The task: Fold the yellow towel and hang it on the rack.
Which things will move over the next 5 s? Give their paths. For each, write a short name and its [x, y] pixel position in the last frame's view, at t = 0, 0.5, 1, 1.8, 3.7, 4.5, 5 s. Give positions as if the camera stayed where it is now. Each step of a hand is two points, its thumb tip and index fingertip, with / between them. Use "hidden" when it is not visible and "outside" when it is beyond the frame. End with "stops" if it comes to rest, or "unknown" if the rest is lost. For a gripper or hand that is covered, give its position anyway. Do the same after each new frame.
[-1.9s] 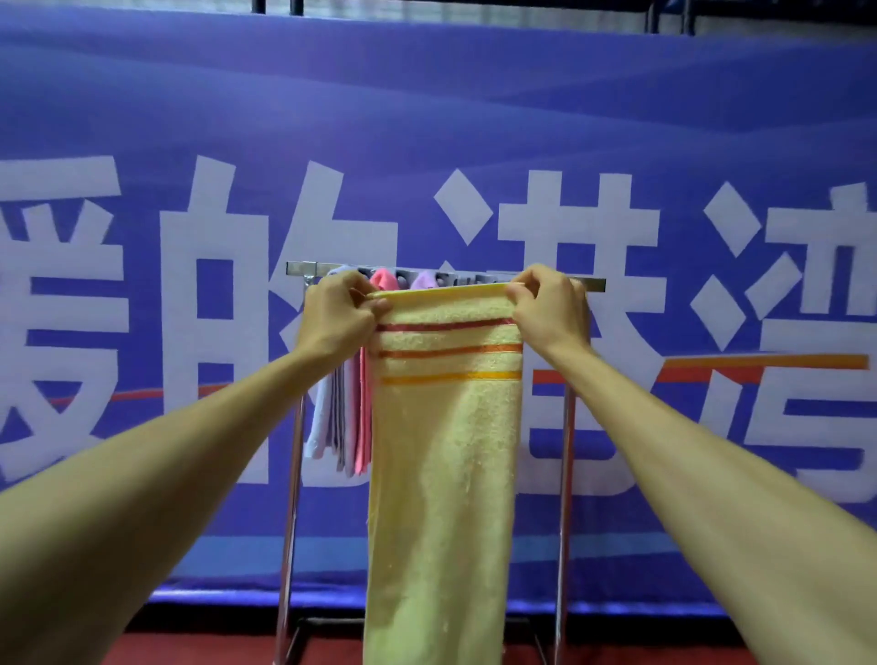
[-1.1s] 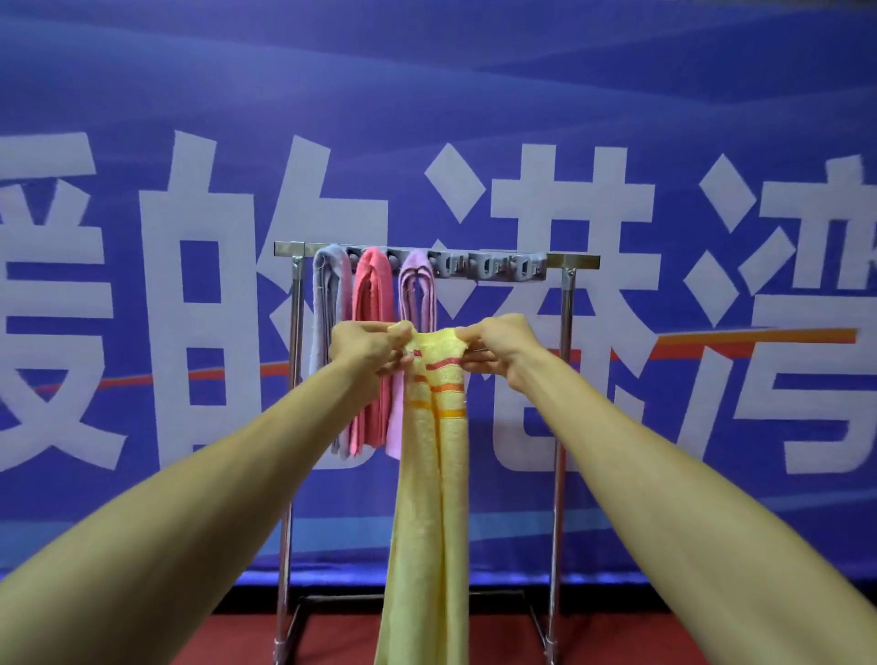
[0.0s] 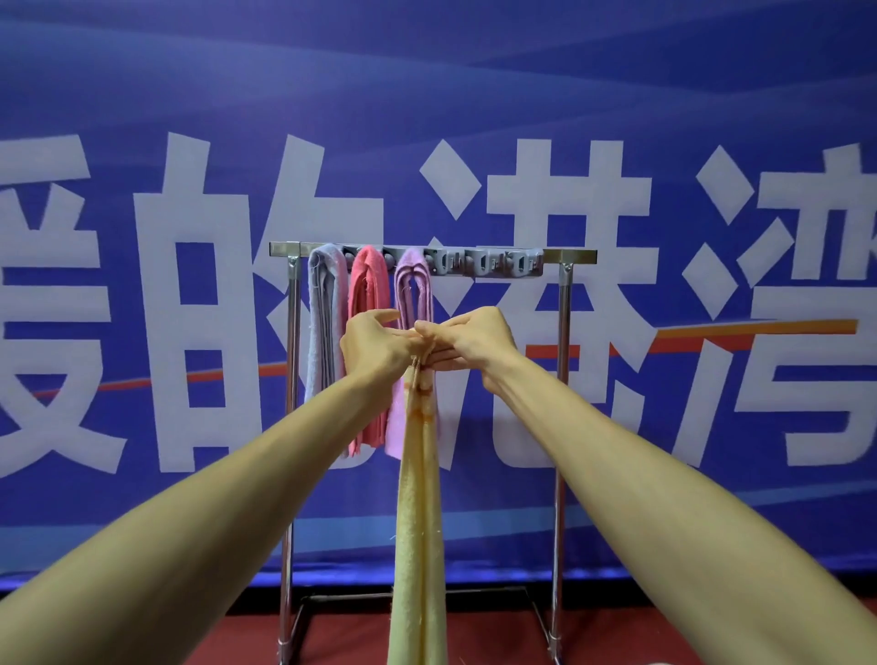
yellow striped towel: [419, 500] [436, 484] [452, 488] [435, 482] [441, 474] [437, 479] [450, 509]
left hand: [435, 343]/[397, 317] [422, 346]/[392, 306] [452, 351]/[452, 365] [432, 289]/[433, 313] [398, 287]/[402, 299] unknown
right hand: [414, 327]/[425, 342] [446, 325]/[436, 326] [470, 325]/[462, 323] [468, 292]/[457, 289] [453, 352]/[444, 371] [438, 406]/[427, 428] [453, 364]/[437, 380]

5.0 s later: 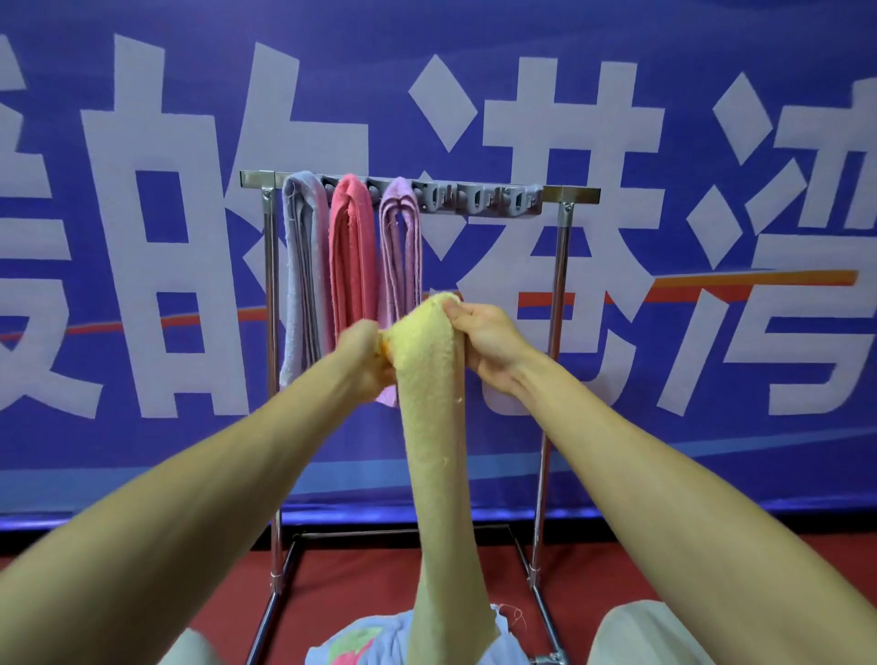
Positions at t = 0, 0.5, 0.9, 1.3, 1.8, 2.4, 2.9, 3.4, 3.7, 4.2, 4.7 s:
yellow striped towel: [437, 452] [425, 448] [450, 441] [449, 432] [451, 441] [466, 432] [460, 431] [423, 429] [440, 429] [420, 423] [410, 434]
left hand: [379, 342]/[396, 341] [423, 338]/[442, 359] [457, 389]/[451, 380] [458, 385]/[457, 383] [422, 337]/[437, 350] [441, 302]/[456, 329] [434, 271]/[420, 242] [421, 286]/[426, 276] [423, 279]/[406, 255] [408, 292]/[405, 241] [398, 294]/[378, 293]
right hand: [442, 303]/[424, 320] [451, 263]/[435, 270] [448, 290]/[450, 251] [478, 277]/[476, 256] [497, 277]/[499, 260] [480, 280]/[473, 270] [462, 309]/[443, 314] [444, 289]/[442, 268] [450, 280]/[448, 277] [443, 258]/[441, 252] [447, 267]/[440, 261]

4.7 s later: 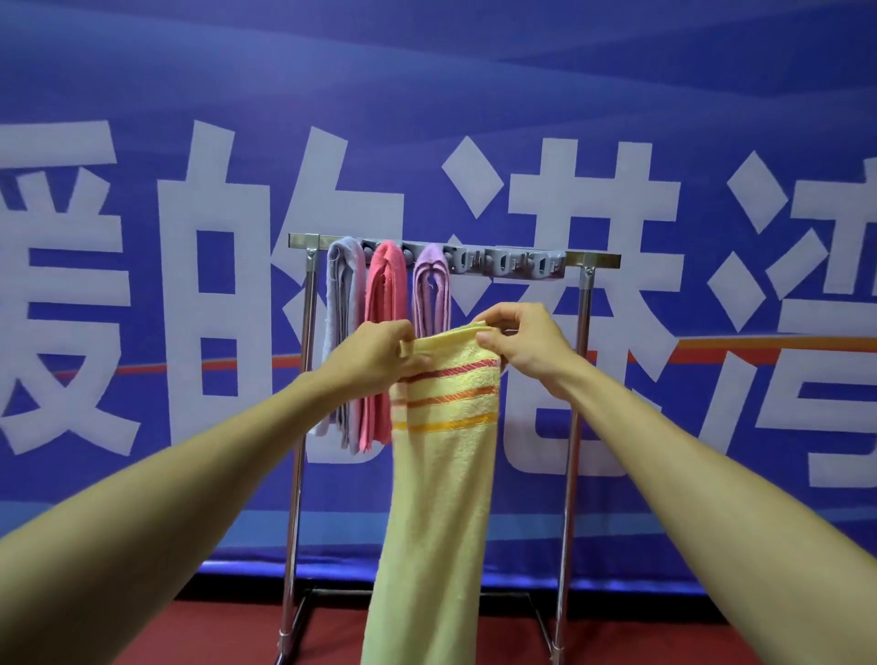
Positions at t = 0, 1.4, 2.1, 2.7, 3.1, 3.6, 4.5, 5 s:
yellow striped towel: [438, 494] [485, 493] [466, 468] [461, 481] [464, 500] [465, 535] [438, 547] [460, 523]
left hand: [432, 356]/[413, 355] [428, 363]/[408, 375] [416, 312]/[424, 305] [403, 298]/[407, 314] [408, 317]/[404, 331] [426, 378]/[424, 391] [444, 396]/[454, 401] [438, 380]/[423, 329]
right hand: [478, 333]/[471, 327] [517, 329]/[522, 329] [526, 284]/[534, 283] [519, 288]/[517, 295] [519, 309]/[518, 320] [499, 379]/[508, 384] [447, 380]/[451, 405] [473, 348]/[464, 357]

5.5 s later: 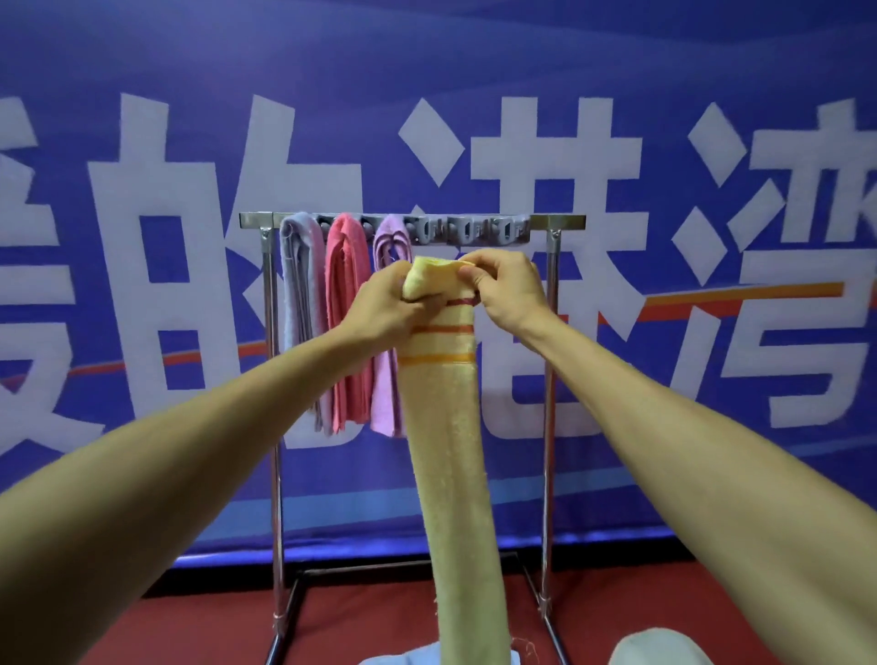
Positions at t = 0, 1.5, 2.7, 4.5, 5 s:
yellow striped towel: [448, 459] [457, 449] [449, 454] [462, 331] [446, 300]
left hand: [448, 298]/[437, 286] [378, 326]/[375, 299] [421, 349]/[433, 359] [459, 275]/[472, 278] unknown
right hand: [463, 266]/[453, 264] [458, 379]/[441, 382] [461, 328]/[473, 292] [481, 242]/[481, 249] [461, 222]/[460, 224]

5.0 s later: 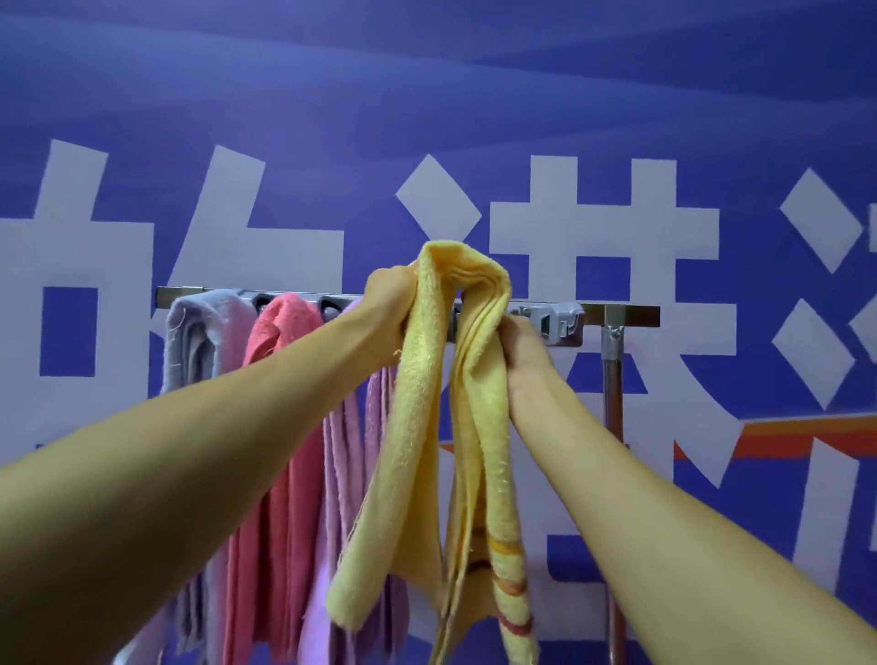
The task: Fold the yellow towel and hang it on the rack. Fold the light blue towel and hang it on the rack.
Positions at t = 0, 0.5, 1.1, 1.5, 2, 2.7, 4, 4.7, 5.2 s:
yellow striped towel: [445, 446] [428, 479] [409, 531] outside stops
right hand: [474, 313]/[473, 315] [444, 357]/[447, 365] [471, 513]/[453, 502] outside outside outside outside outside outside

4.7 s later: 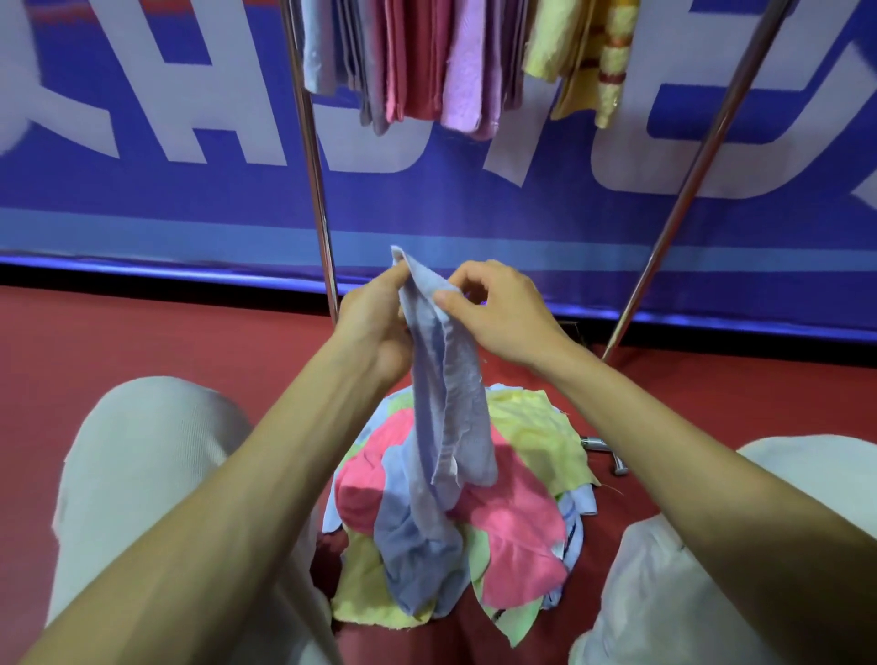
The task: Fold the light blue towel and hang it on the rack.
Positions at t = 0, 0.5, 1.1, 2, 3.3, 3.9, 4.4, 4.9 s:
light blue towel: [438, 439] [439, 432] [427, 424] [424, 395] [435, 415] [451, 425] [442, 426] [435, 415]
left hand: [409, 255]/[425, 279] [429, 260]/[439, 283] [405, 231]/[409, 248] [292, 225]/[334, 236] [434, 249]/[442, 266] [459, 272]/[487, 275] [443, 285]/[455, 282] [419, 263]/[432, 259]
right hand: [438, 293]/[448, 303] [441, 287]/[436, 294] [487, 309]/[483, 309] [464, 316]/[486, 314] [472, 312]/[478, 308] [478, 271]/[483, 283] [461, 292]/[479, 315] [476, 347]/[521, 352]

